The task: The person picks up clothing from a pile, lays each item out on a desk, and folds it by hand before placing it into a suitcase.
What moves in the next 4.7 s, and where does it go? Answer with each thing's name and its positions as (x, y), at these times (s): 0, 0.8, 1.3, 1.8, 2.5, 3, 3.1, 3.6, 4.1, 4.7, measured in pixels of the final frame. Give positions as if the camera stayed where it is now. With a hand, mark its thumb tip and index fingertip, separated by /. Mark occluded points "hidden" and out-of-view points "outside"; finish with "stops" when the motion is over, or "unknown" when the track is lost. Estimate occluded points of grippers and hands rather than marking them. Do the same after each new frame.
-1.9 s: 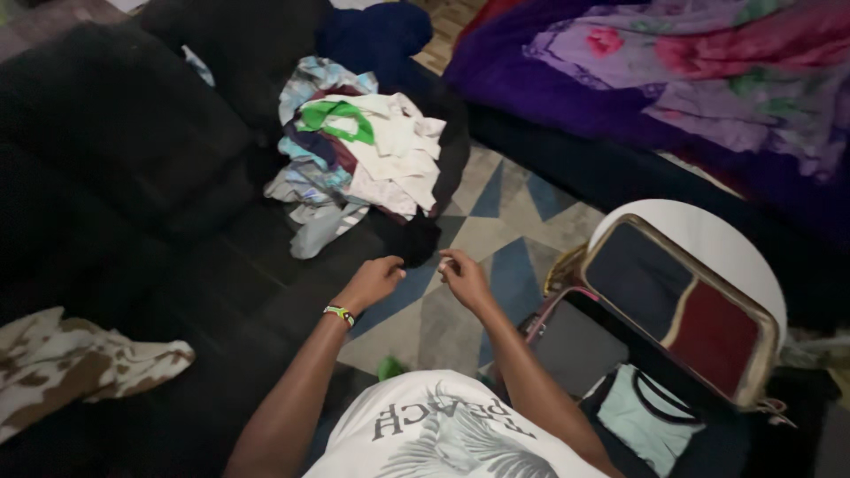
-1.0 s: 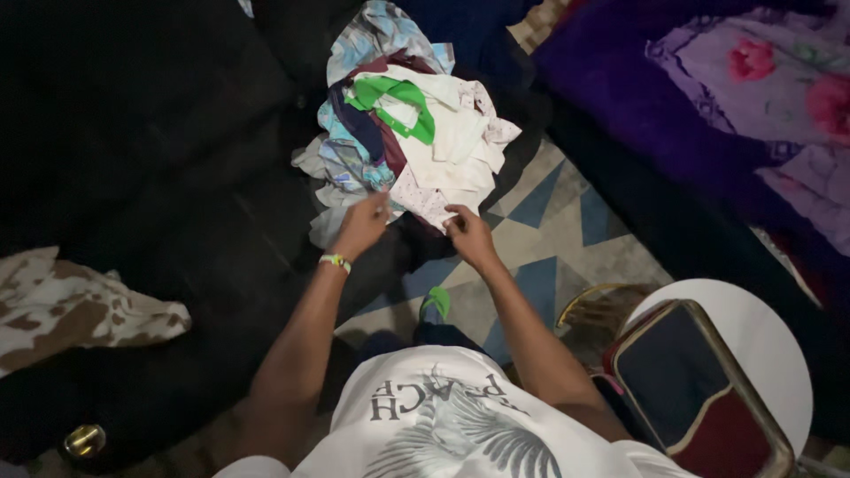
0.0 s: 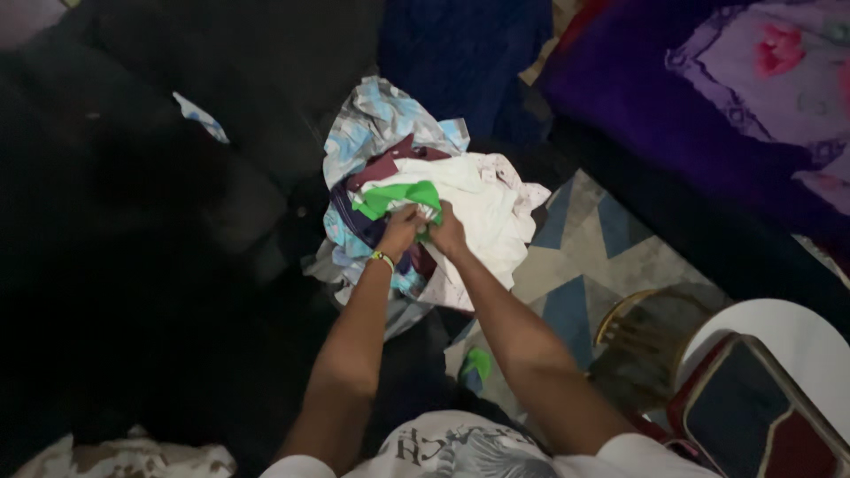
white polo shirt with green collar: (445, 202) (446, 194) (551, 247) (633, 375) outside outside outside outside outside outside
left hand: (425, 216)/(427, 211) (447, 177)/(443, 156) (624, 264)/(628, 230) (752, 436)/(770, 391) outside outside outside outside outside outside
right hand: (426, 221)/(439, 199) (462, 213)/(450, 215) (616, 288)/(571, 298) (728, 443)/(724, 436) outside outside outside outside outside outside

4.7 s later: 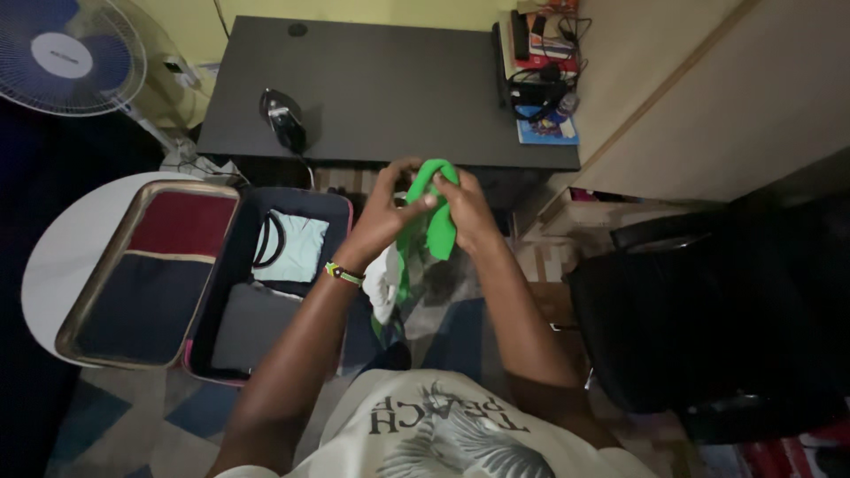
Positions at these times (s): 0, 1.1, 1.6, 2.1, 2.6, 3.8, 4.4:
white polo shirt with green collar: (414, 246) (426, 65) (433, 25) (404, 2) (377, 56) (333, 58) (332, 62)
left hand: (433, 200)/(419, 163) (417, 17)/(413, 8) outside outside (342, 8)/(337, 3) (358, 81)/(334, 85) (353, 87)/(352, 96)
right hand: (435, 177)/(425, 174) (430, 52)/(425, 35) outside outside (362, 15)/(361, 3) (336, 31)/(339, 25) (371, 65)/(378, 54)

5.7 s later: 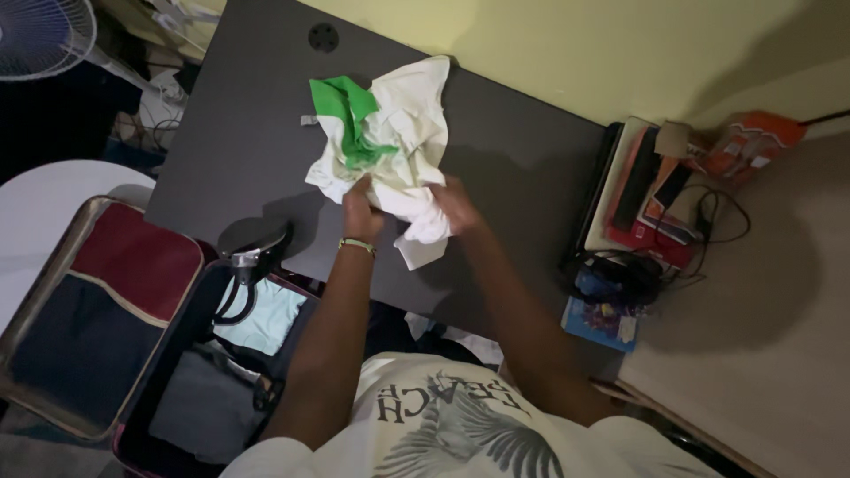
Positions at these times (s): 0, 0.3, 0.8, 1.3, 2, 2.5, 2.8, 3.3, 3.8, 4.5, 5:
white polo shirt with green collar: (392, 149) (399, 154) (370, 142) (397, 141) (384, 150) (405, 157) (409, 161) (388, 189) (372, 141) (379, 155) (384, 159)
left hand: (369, 173)/(376, 163) (388, 171)/(395, 150) (430, 119)/(411, 124) (400, 167)/(395, 160) (411, 185)/(399, 197) (411, 184)/(404, 191) (419, 177)/(412, 151) (380, 190)/(368, 188) (369, 160)/(318, 141) (425, 172)/(416, 181) (492, 238)/(481, 232)
right hand: (424, 181)/(417, 176) (435, 149)/(454, 129) (406, 137)/(399, 139) (452, 181)/(449, 182) (425, 213)/(421, 210) (512, 207)/(529, 196) (459, 167)/(472, 143) (377, 163)/(370, 141) (429, 66)/(456, 42) (442, 210)/(446, 196) (493, 198)/(485, 201)

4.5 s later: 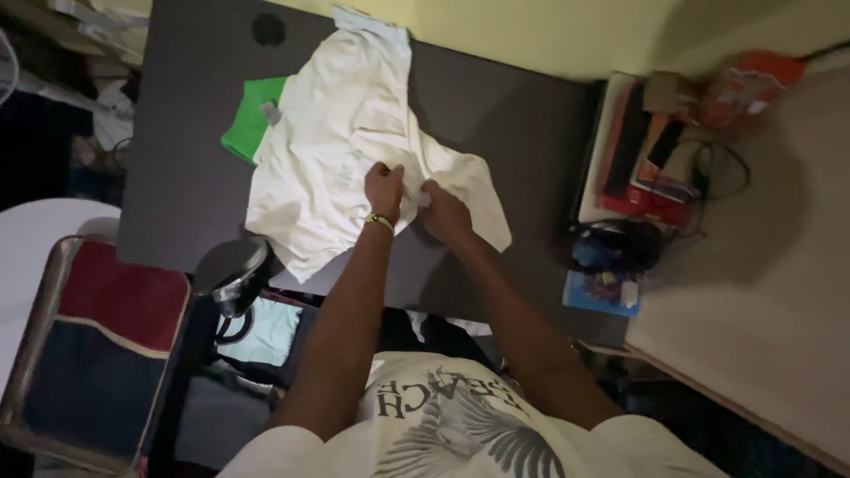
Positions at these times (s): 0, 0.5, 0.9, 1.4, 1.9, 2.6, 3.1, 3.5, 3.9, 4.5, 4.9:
white polo shirt with green collar: (352, 153) (358, 163) (362, 168) (369, 167) (409, 175) (409, 157) stops
left hand: (402, 167)/(395, 177) (480, 234)/(468, 228) (468, 266)/(464, 254) (461, 239)/(455, 217) (477, 255)/(474, 256) (418, 134)/(400, 108) (413, 152)/(397, 121) (416, 170)/(406, 142) (410, 179)/(390, 154) (402, 182)/(377, 157) (385, 199)/(373, 171)
right hand: (425, 208)/(427, 191) (477, 187)/(469, 189) (487, 201)/(477, 205) (533, 180)/(536, 178) (518, 169)/(533, 155) (469, 138)/(498, 112) (492, 94)/(507, 68) (414, 167)/(417, 144) (483, 189)/(510, 164) (486, 196)/(515, 179) (387, 182)/(388, 157)

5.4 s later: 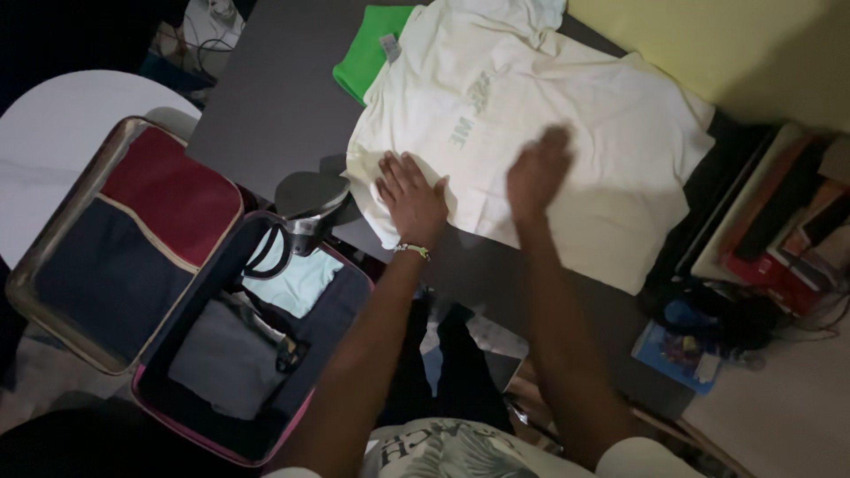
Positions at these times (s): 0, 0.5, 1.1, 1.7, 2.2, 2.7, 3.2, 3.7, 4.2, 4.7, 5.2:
white polo shirt with green collar: (518, 139) (518, 139) (518, 139) (518, 139) (518, 139) (521, 135) (523, 144) (524, 139) (528, 147) (536, 135) (538, 132)
left hand: (443, 179)/(403, 156) (416, 124)/(398, 97) (499, 171)/(492, 139) (579, 232)/(581, 200) (522, 247)/(508, 215) (399, 241)/(381, 242) (417, 229)/(412, 216) (390, 207)/(393, 192) (399, 200)/(385, 199) (440, 141)/(424, 128) (453, 158)/(449, 166)
right hand: (529, 145)/(555, 125) (438, 142)/(440, 112) (518, 182)/(538, 154) (605, 232)/(638, 213) (616, 272)/(652, 253) (476, 254)/(491, 226) (435, 213)/(421, 225) (426, 208)/(432, 203) (422, 203)/(429, 199) (473, 113)/(452, 121) (437, 121)/(430, 102)

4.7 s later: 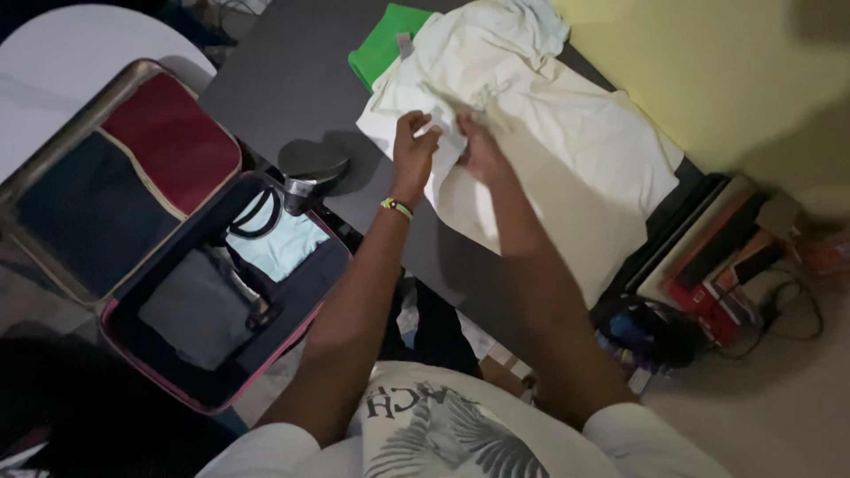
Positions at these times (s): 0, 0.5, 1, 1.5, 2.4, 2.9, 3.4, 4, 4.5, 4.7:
white polo shirt with green collar: (521, 143) (522, 142) (516, 147) (515, 146) (519, 135) (522, 126) stops
left hand: (433, 130)/(421, 117) (443, 149)/(438, 157) (461, 222)/(472, 221) (460, 214)/(463, 210) (460, 155)/(455, 158) (465, 131)/(468, 128) (523, 180)/(533, 161) (514, 188)/(513, 152) (466, 163)/(462, 142) (446, 107)/(438, 93)
right hand: (467, 112)/(448, 116) (434, 113)/(431, 95) (487, 192)/(487, 186) (475, 239)/(489, 215) (566, 246)/(564, 234) (612, 201)/(618, 202) (568, 189)/(584, 175) (558, 225)/(600, 219) (555, 239)/(581, 240) (530, 195)/(541, 192)

